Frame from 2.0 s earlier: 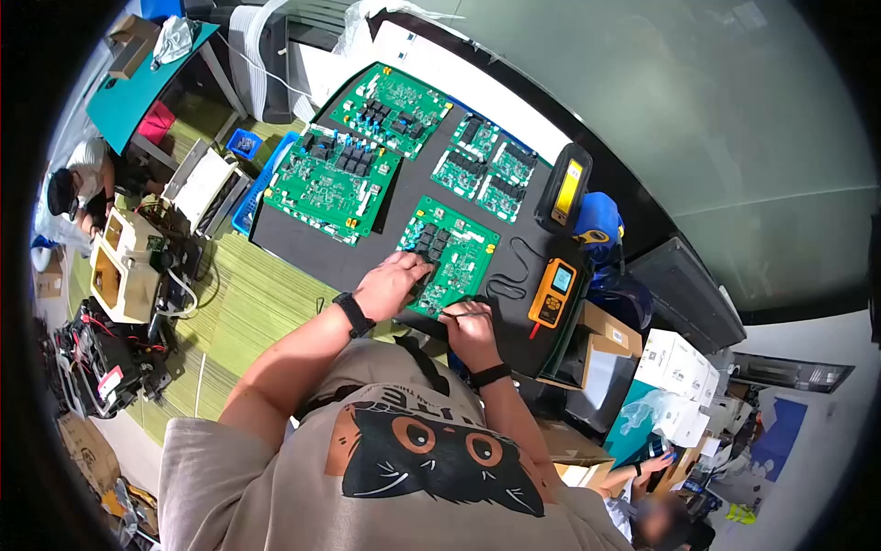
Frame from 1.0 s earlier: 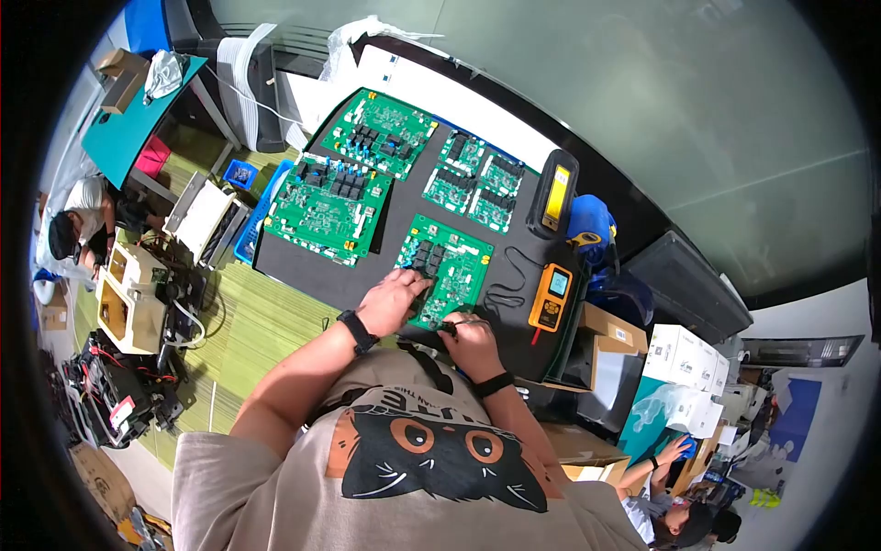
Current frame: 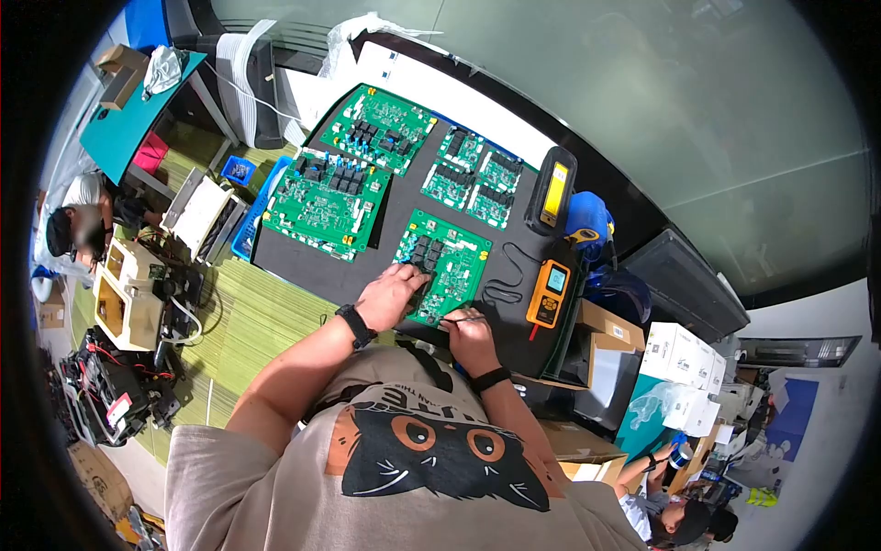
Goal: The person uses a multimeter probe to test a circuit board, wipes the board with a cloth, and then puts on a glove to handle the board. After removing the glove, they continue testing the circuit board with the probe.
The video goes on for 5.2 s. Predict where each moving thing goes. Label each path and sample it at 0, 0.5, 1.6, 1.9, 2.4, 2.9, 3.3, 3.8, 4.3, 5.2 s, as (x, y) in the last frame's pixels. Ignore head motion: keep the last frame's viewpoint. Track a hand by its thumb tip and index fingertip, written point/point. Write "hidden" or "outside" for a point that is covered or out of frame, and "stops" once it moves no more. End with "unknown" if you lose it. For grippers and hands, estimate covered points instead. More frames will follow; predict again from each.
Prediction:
left hand: (405, 307)/(429, 275) (406, 306)/(429, 275) (407, 308)/(430, 278) (406, 308)/(430, 277) (407, 308)/(432, 276) (407, 308)/(432, 275) (411, 309)/(432, 275) (463, 342)/(488, 285) outside outside

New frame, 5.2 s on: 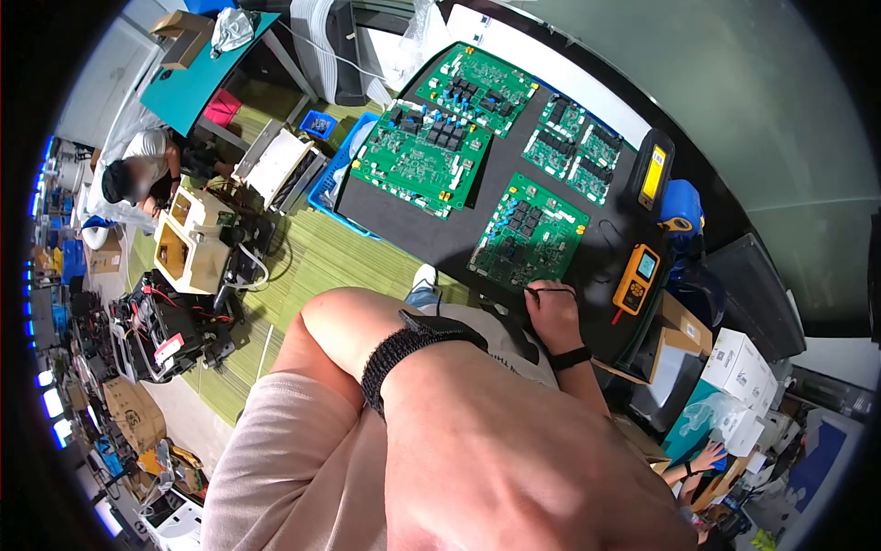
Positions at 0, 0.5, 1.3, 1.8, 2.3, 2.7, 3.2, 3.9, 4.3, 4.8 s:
left hand: outside outside (539, 488)/(631, 400) (517, 219)/(542, 181) (522, 220)/(545, 181) (543, 225)/(549, 192) (611, 334)/(608, 316) (606, 352)/(607, 338) (588, 356)/(590, 342) (602, 371)/(608, 359)

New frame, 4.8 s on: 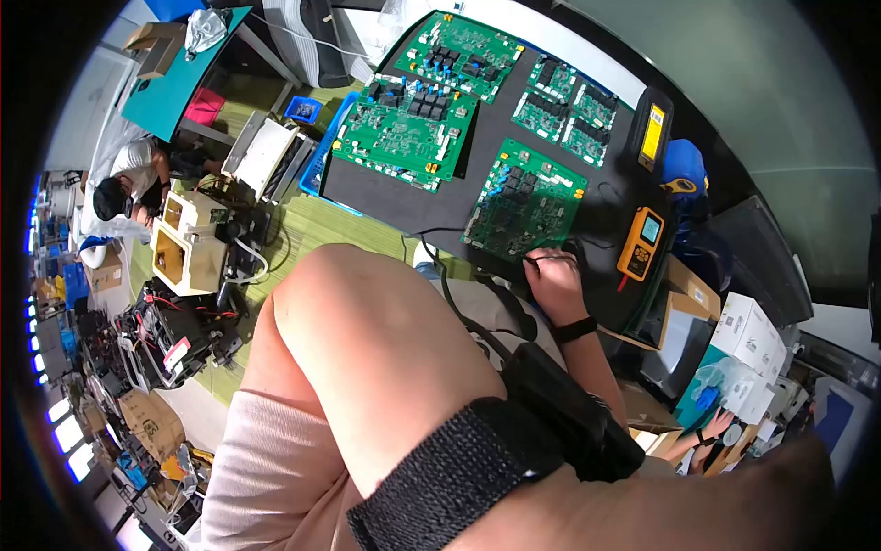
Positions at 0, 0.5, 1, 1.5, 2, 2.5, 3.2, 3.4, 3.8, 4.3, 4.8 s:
left hand: (605, 357)/(611, 343) (616, 369)/(625, 355) (614, 378)/(626, 366) (608, 362)/(623, 348) (455, 242)/(465, 225) (482, 243)/(495, 225) (480, 242)/(489, 227) (483, 245)/(494, 227) (494, 244)/(500, 229) (492, 247)/(507, 225) (503, 252)/(528, 214)

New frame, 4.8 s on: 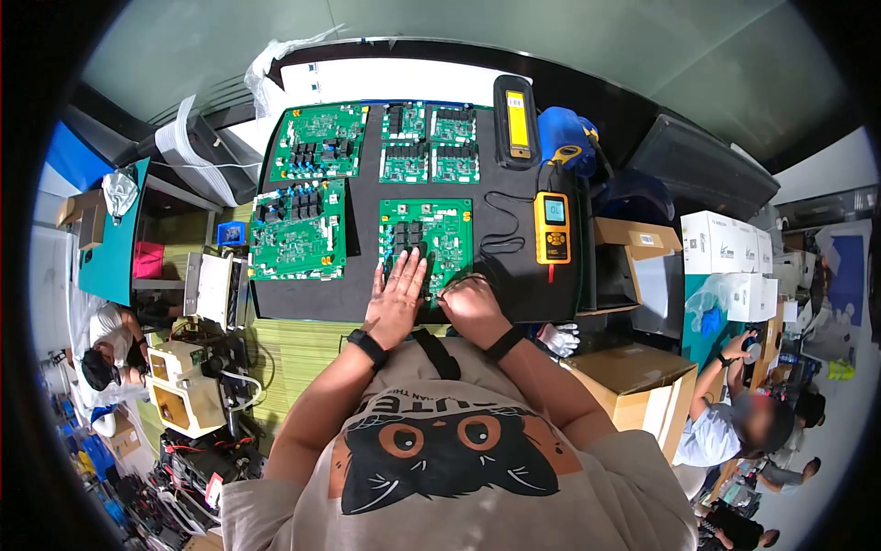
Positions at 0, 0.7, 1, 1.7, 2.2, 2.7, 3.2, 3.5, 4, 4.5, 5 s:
left hand: (421, 302)/(423, 259) (429, 318)/(424, 261) (430, 308)/(438, 251) (442, 308)/(463, 249) (443, 308)/(460, 248) (442, 308)/(453, 244) (416, 300)/(414, 248) (392, 309)/(386, 266) (401, 302)/(397, 262) stops

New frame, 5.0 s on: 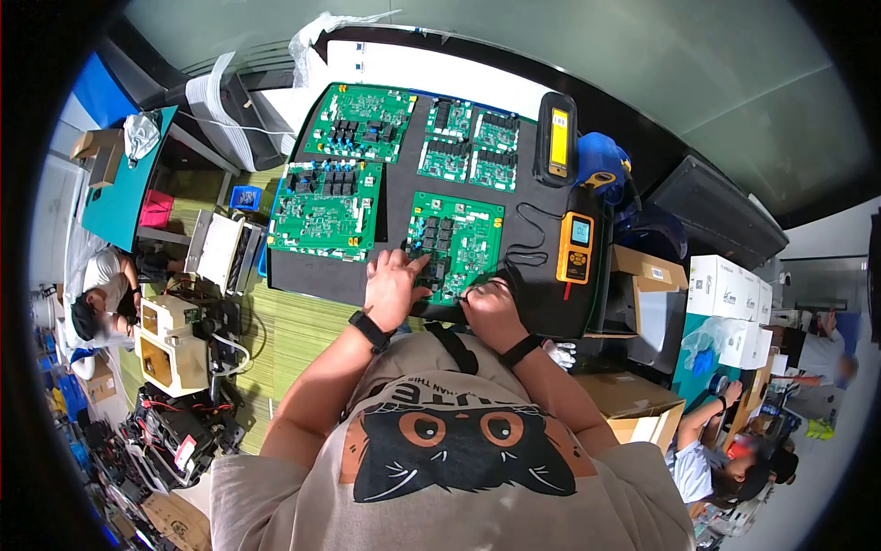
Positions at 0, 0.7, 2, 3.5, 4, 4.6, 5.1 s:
thin black test probe with cable: (480, 287) (481, 286) (484, 285) (651, 230) (545, 226) (538, 220) (538, 220)
right hand: (464, 303)/(468, 300) (466, 303)/(470, 303) (465, 302)/(469, 300) (655, 241)/(652, 216) (542, 234)/(548, 233) (556, 237)/(567, 239) (523, 259)/(525, 252)

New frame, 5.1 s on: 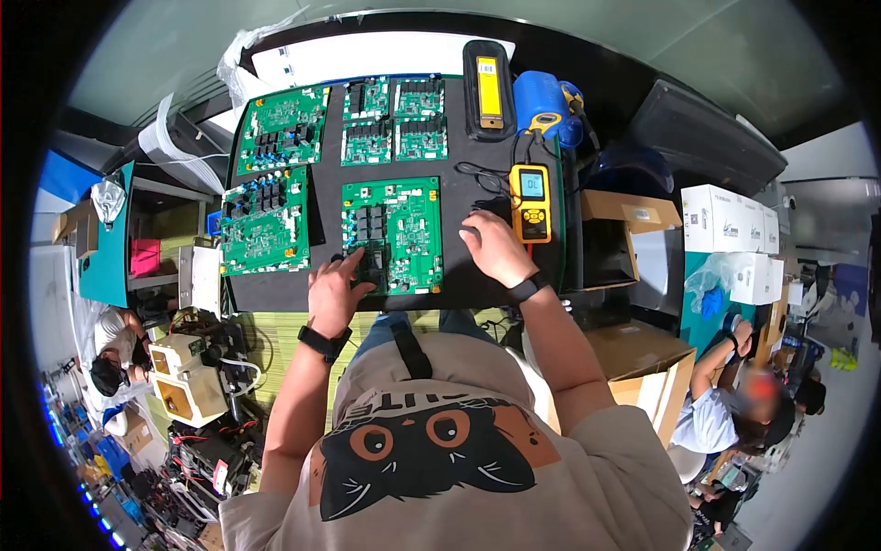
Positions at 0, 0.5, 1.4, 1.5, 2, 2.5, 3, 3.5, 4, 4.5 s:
white and grey work glove: (557, 316) (557, 316) (557, 316) (557, 316) (557, 316) (557, 320) (557, 326) (557, 333) (344, 256) (304, 290)
left hand: (368, 289)/(360, 249) (347, 297)/(343, 262) (351, 292)/(352, 256) (348, 289)/(344, 250) (332, 305)/(329, 274) (331, 321)/(328, 289) (336, 327)/(331, 288) (323, 321)/(326, 295) (330, 319)/(341, 303) (335, 325)/(348, 313)
right hand: (464, 230)/(467, 222) (589, 246)/(580, 249) (521, 304)/(525, 305) (527, 308)/(531, 312) (521, 328)/(523, 329) (517, 317)/(524, 311) (545, 314)/(550, 311) (550, 337)/(562, 329) (358, 288)/(347, 271) (333, 300)/(301, 294)

